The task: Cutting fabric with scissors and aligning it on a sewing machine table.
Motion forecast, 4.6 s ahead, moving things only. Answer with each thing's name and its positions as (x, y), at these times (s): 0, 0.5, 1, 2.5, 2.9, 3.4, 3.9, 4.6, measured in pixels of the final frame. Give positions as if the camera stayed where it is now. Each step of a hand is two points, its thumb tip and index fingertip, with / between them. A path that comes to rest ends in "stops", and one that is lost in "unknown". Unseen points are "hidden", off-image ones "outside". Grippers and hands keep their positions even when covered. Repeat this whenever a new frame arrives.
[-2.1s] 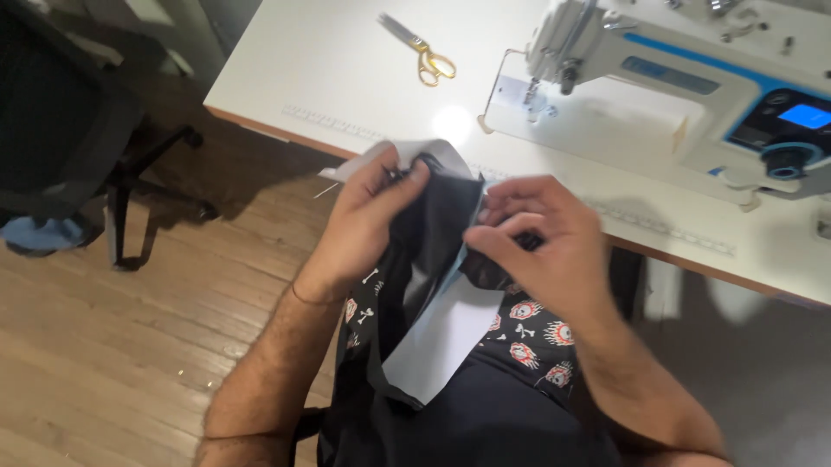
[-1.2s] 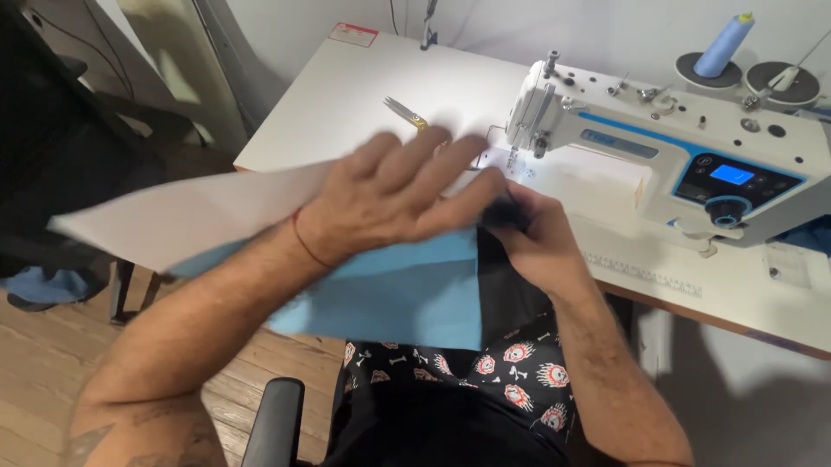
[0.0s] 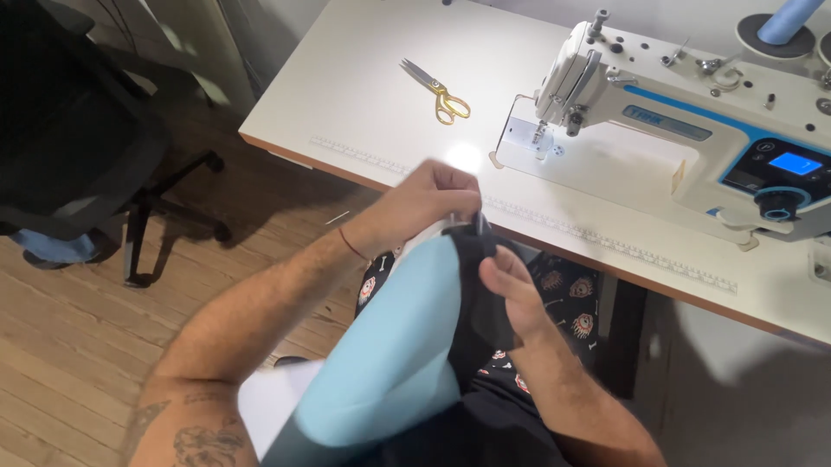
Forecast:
blue, white and black fabric piece: (396, 331) (415, 318) (422, 321) (460, 285) (455, 198) (479, 222) (472, 298) (465, 265)
left hand: (496, 204)/(476, 225) (512, 211)/(476, 230) (520, 226)/(528, 233) (512, 198)/(555, 177) (435, 1)/(397, 56) (401, 59)/(391, 119) (562, 130)/(535, 185) (521, 164)/(512, 154)
right hand: (485, 267)/(465, 266) (504, 279)/(495, 272) (510, 276)/(492, 273) (507, 251)/(493, 253) (574, 244)/(561, 238) (717, 227)/(613, 214) (564, 302)/(543, 271) (552, 235)/(541, 219)

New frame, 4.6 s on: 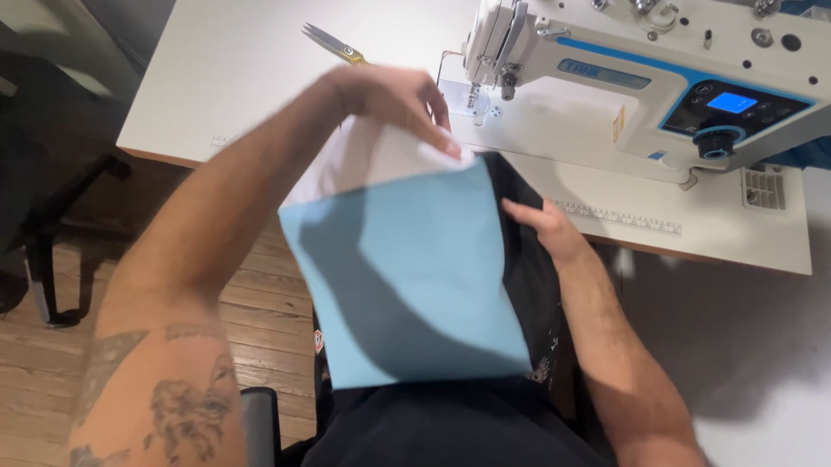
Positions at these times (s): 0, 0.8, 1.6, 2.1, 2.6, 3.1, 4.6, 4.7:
blue, white and black fabric piece: (415, 259) (429, 218) (425, 200) (419, 194) (390, 159) (392, 151) (403, 156) (402, 156)
left hand: (457, 141)/(446, 127) (420, 196)/(447, 181) (477, 192)/(486, 160) (472, 202)/(497, 148) (461, 188)/(447, 185) (456, 196)/(448, 177) (492, 173)/(482, 139) (490, 174)/(481, 136)
right hand: (502, 211)/(488, 194) (548, 170)/(553, 168) (501, 136)/(519, 141) (519, 146)/(532, 145) (470, 189)/(457, 173) (440, 202)/(452, 176) (505, 154)/(489, 136) (506, 153)/(487, 134)

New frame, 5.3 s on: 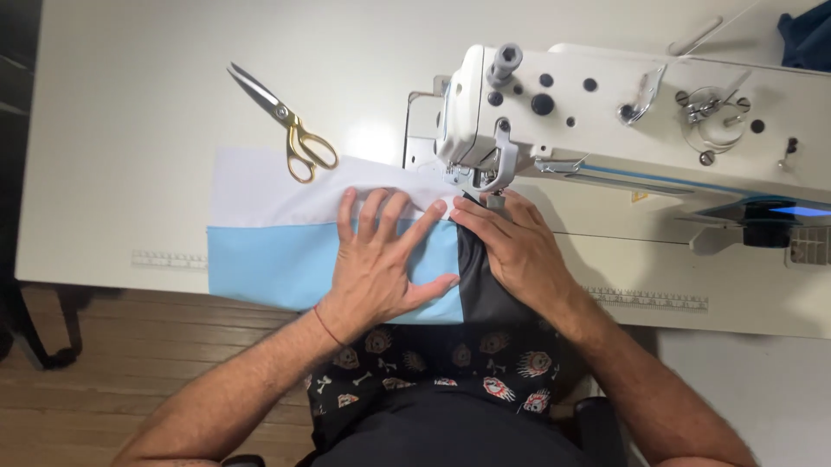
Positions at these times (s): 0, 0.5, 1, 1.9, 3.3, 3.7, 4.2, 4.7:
blue, white and black fabric piece: (357, 244) (360, 240) (367, 219) (352, 210) (358, 211) (356, 209) (356, 212) (364, 220)
left hand: (457, 280)/(442, 207) (456, 269)/(441, 193) (456, 234)/(432, 144) (451, 224)/(422, 115) (445, 165)/(422, 133) (456, 180)/(421, 121) (446, 211)/(428, 126) (261, 296)/(188, 283)
right hand: (483, 229)/(453, 212) (484, 213)/(459, 193) (478, 179)/(492, 179) (465, 199)/(452, 182) (474, 218)/(450, 208) (478, 228)/(456, 207) (472, 217)/(462, 195) (474, 221)/(468, 197)

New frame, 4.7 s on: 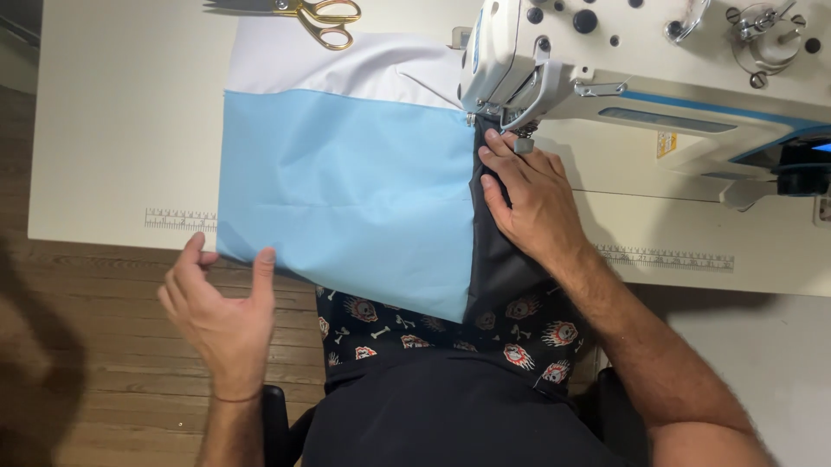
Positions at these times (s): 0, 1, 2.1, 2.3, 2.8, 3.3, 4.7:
blue, white and black fabric piece: (377, 175) (363, 178) (358, 178) (360, 175) (357, 167) (359, 165) (370, 165)
left hand: (272, 254)/(197, 239) (408, 257)/(376, 194) (454, 134)/(450, 75) (455, 133)/(442, 65) (455, 137)/(428, 61) (461, 144)/(434, 65) (456, 122)/(444, 96)
right hand: (490, 178)/(484, 152) (479, 180)/(473, 151) (482, 174)/(473, 137) (481, 177)/(474, 136) (481, 176)/(475, 135) (481, 173)/(475, 137) (516, 115)/(526, 104)

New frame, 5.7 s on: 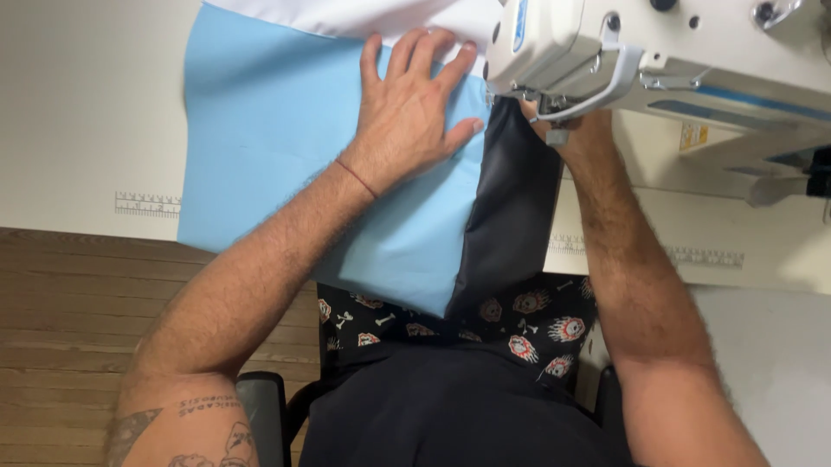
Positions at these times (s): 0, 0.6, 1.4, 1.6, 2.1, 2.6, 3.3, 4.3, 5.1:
blue, white and black fabric piece: (364, 143) (368, 149) (379, 154) (381, 151) (379, 152) (378, 154) (389, 150) (409, 175) (442, 203)
left hand: (477, 126)/(468, 52) (477, 129)/(462, 55) (496, 144)/(480, 66) (498, 142)/(478, 63) (498, 142)/(479, 62) (496, 145)/(470, 63) (500, 147)/(475, 63) (562, 262)/(515, 184) (494, 163)/(491, 172)
right hand: (519, 164)/(529, 151) (514, 94)/(529, 71) (531, 95)/(544, 94) (535, 92)/(549, 95) (552, 104)/(556, 104) (541, 96)/(551, 97) (542, 106)/(550, 94) (603, 173)/(547, 163) (548, 178)/(525, 162)

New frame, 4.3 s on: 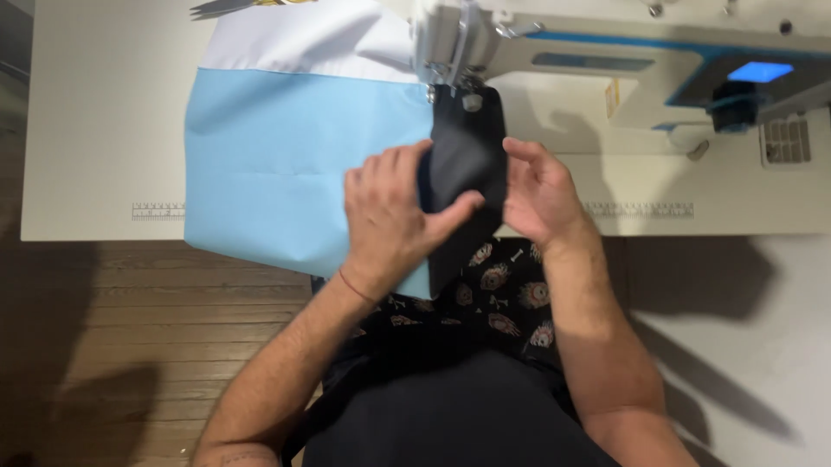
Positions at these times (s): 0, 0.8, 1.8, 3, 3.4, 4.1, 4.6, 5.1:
blue, white and black fabric piece: (344, 149) (364, 160) (339, 170) (357, 176) (363, 167) (353, 216) (324, 244) (334, 302)
left hand: (480, 206)/(430, 145) (403, 125)/(406, 136) (424, 143)/(412, 80) (450, 182)/(407, 70) (440, 175)/(419, 54) (422, 229)/(406, 109) (413, 187)/(401, 93) (304, 241)/(301, 248)
right hand: (507, 132)/(462, 132) (473, 150)/(455, 142) (462, 105)/(458, 102) (481, 115)/(483, 91) (499, 100)/(504, 112) (461, 139)/(479, 122) (397, 246)/(394, 197) (382, 268)/(381, 245)

